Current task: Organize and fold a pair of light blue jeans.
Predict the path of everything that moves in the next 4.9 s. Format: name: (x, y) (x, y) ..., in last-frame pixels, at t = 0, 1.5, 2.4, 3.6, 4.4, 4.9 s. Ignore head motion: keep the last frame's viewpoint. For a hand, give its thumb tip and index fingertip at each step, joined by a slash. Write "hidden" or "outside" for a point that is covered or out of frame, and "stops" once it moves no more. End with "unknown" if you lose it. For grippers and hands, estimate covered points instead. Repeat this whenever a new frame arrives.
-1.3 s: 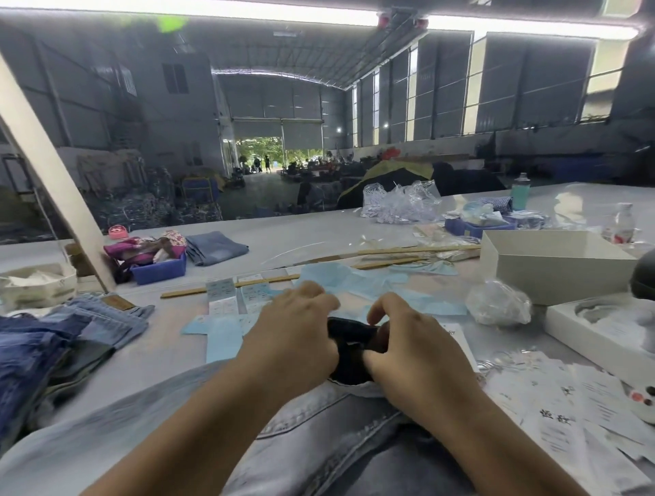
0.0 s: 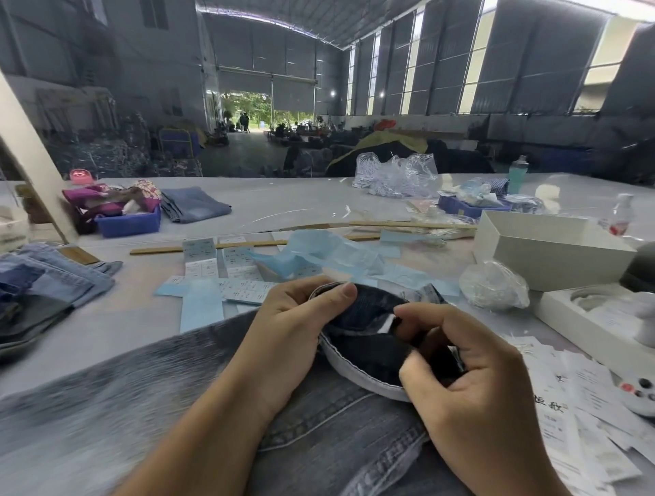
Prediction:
light blue jeans: (302, 419) (306, 426) (304, 431) (294, 439) (303, 428) (294, 438)
left hand: (354, 288)/(369, 302) (364, 307)/(368, 328) (372, 326)/(362, 346) (399, 373)/(366, 346) (402, 381)/(366, 353) (410, 373)/(384, 359)
right hand: (399, 356)/(386, 324) (388, 347)/(398, 339) (404, 337)/(403, 334) (412, 377)/(416, 393) (416, 388)/(421, 395) (439, 395)/(437, 402)

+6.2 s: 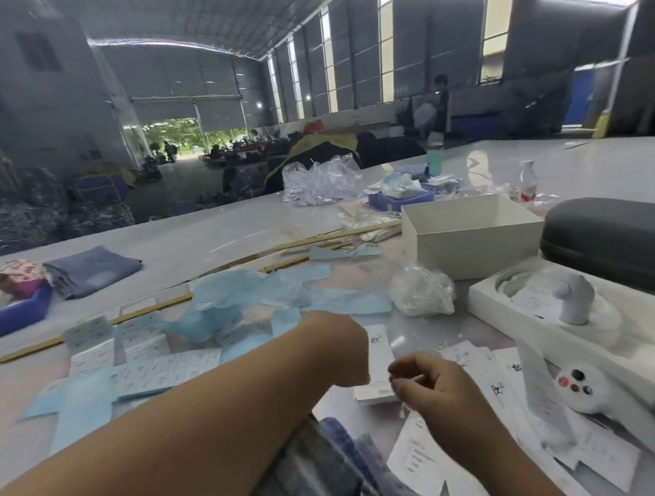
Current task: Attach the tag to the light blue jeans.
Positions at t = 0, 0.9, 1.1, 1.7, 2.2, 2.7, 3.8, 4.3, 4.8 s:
left hand: (366, 365)/(346, 356) (418, 396)/(412, 386) (417, 408)/(413, 384) (338, 323)/(336, 320) (189, 405)/(177, 379) (144, 430)/(150, 421) (103, 428)/(101, 433) (113, 430)/(113, 421) (108, 433)/(111, 422)
right hand: (392, 388)/(386, 384) (416, 385)/(407, 378) (420, 389)/(405, 379) (418, 374)/(404, 365) (275, 383)/(259, 350) (264, 365)/(250, 355) (165, 417)/(168, 413) (162, 427)/(165, 409) (163, 429)/(166, 409)

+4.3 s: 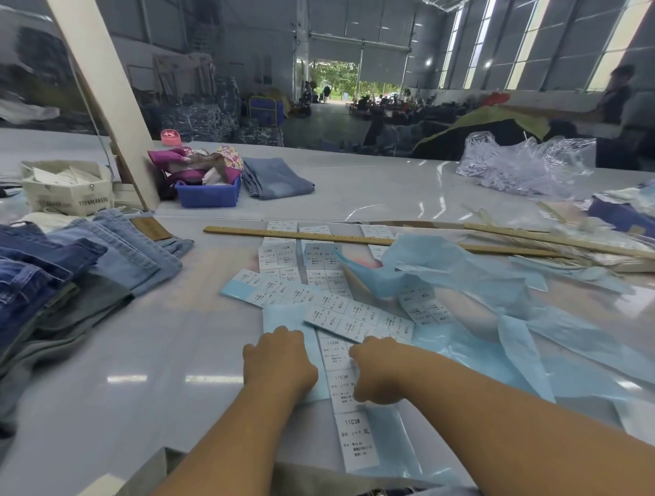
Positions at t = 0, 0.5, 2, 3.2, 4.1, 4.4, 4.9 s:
blue backing strip with white stickers: (363, 320) (363, 320) (354, 324) (328, 316) (326, 296) (337, 291) (324, 292)
left hand: (304, 355)/(301, 344) (300, 356)/(304, 347) (332, 354)/(322, 321) (322, 312)/(323, 300) (287, 315)/(284, 308) (345, 319)/(305, 264) (291, 308)/(297, 308)
right hand: (356, 384)/(353, 360) (355, 386)/(353, 361) (368, 386)/(351, 347) (346, 330)/(331, 297) (338, 318)/(338, 298) (360, 311)/(350, 311) (373, 294)/(365, 294)

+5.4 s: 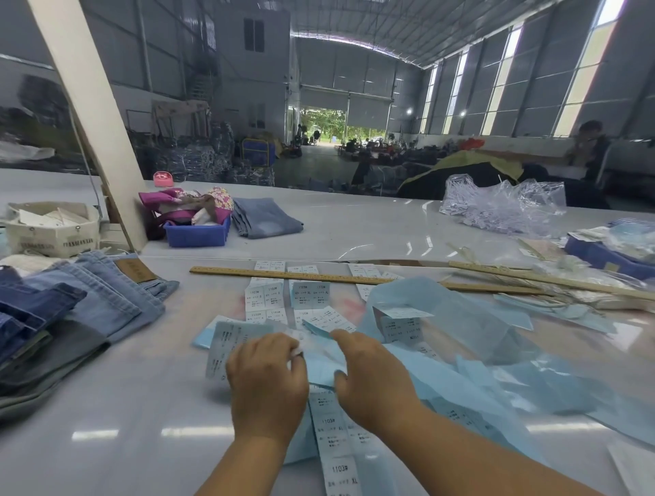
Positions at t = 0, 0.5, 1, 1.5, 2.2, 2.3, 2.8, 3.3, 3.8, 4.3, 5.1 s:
blue backing strip with white stickers: (307, 350) (315, 348) (315, 344) (315, 340) (310, 344) (313, 345) (308, 348) (324, 358) (325, 361) (463, 407) (463, 407)
white size sticker: hidden hidden hidden hidden hidden hidden hidden (314, 366) (313, 328) (546, 332) outside
left hand: (293, 358)/(296, 357) (315, 368)/(320, 351) (303, 396)/(306, 396) (323, 395)/(324, 385) (329, 368)/(335, 379) (318, 367)/(325, 378) (333, 382)/(335, 385) (305, 365)/(312, 371) (288, 327)/(294, 334) (530, 326)/(539, 331) outside
right hand: (338, 364)/(331, 339) (359, 349)/(353, 357) (338, 345)/(361, 362) (353, 358)/(341, 363) (345, 367)/(326, 368) (351, 370)/(332, 371) (345, 374)/(329, 377) (365, 379)/(357, 378) (367, 369)/(372, 362) (540, 321)/(563, 325) outside

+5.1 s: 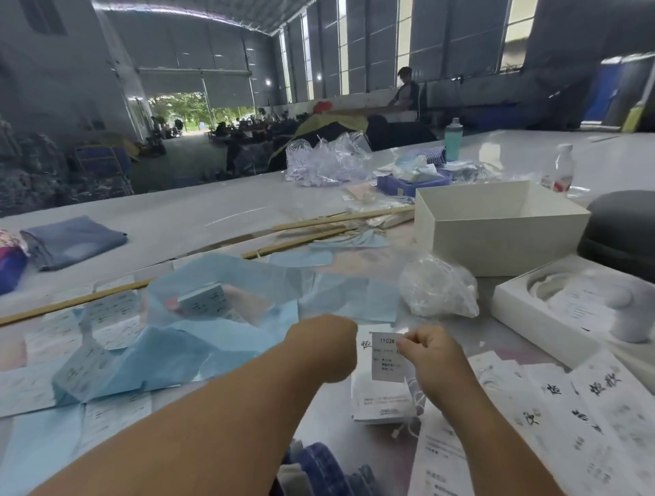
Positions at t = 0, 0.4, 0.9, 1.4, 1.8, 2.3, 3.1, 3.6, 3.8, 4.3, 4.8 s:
white size sticker: (389, 357) (383, 364) (378, 370) (376, 371) (381, 373) (387, 371) (361, 340) (364, 342) (365, 344) (368, 355) (366, 360)
white hang tag with black calligraphy: (381, 384) (381, 384) (381, 384) (381, 384) (381, 384) (386, 373) (362, 335) (367, 336) (368, 337) (371, 348) (367, 351)
white printed care card: (438, 458) (438, 458) (438, 458) (438, 458) (438, 458) (438, 458) (438, 458) (410, 485) (403, 484) (398, 480) (402, 469)
white tag string: (407, 424) (407, 424) (407, 424) (407, 424) (407, 424) (407, 424) (404, 429) (396, 428) (395, 424) (395, 407) (398, 377)
left hand: (338, 347)/(351, 337) (331, 373)/(358, 348) (335, 375)/(358, 348) (335, 374)/(361, 348) (340, 373)/(352, 357) (339, 379)/(351, 345) (358, 321)/(361, 316) (360, 320)/(365, 318) (362, 324)/(365, 320) (364, 337)/(370, 331) (361, 336)/(367, 332)
right hand: (398, 338)/(397, 357) (390, 345)/(392, 363) (384, 352)/(387, 357) (380, 355)/(379, 334) (380, 356)/(403, 367) (401, 343)/(413, 374) (420, 443)/(429, 439) (406, 420)/(391, 413) (388, 421)/(382, 420) (381, 420)/(382, 412) (398, 373)/(403, 396)

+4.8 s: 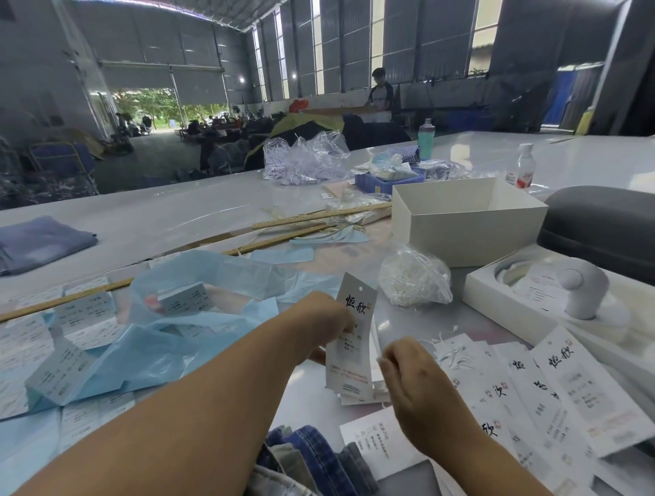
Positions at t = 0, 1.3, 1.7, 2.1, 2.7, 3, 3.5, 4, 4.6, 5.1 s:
white size sticker: (350, 346) hidden hidden hidden hidden outside outside outside outside outside
white hang tag with black calligraphy: (351, 337) hidden hidden hidden hidden hidden outside outside outside outside
white tag string: (381, 358) outside outside outside outside outside outside outside outside outside

